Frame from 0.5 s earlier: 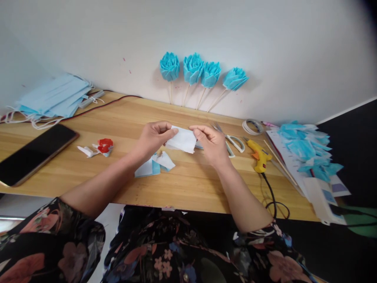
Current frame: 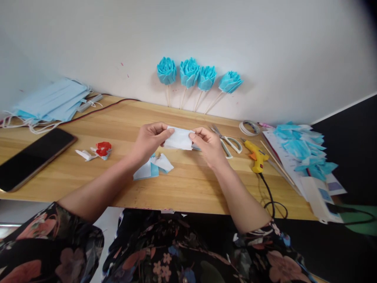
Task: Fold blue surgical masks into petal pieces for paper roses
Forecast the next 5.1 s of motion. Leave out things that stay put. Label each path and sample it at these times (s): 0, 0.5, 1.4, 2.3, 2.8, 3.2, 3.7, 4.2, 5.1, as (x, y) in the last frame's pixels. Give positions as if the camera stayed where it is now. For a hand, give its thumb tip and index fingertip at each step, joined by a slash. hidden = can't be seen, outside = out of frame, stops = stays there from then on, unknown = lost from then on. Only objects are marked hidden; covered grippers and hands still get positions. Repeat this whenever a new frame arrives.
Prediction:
white folded mask piece: (178, 138) (180, 135) (188, 134) (230, 130) (199, 140) (199, 140) (197, 141) (196, 140) (197, 145)
left hand: (176, 130)/(170, 137) (174, 129)/(171, 136) (175, 129)/(175, 118) (194, 165)/(199, 157) (193, 167)/(197, 157) (193, 168)/(198, 157) (199, 156)/(191, 159) (193, 162)/(199, 153) (196, 154)/(197, 152)
right hand: (189, 133)/(189, 136) (182, 140)/(184, 123) (197, 128)/(197, 129) (237, 125)/(234, 128) (206, 137)/(206, 140) (203, 137)/(203, 139) (203, 137)/(202, 140) (204, 137)/(200, 139) (198, 141)/(197, 141)

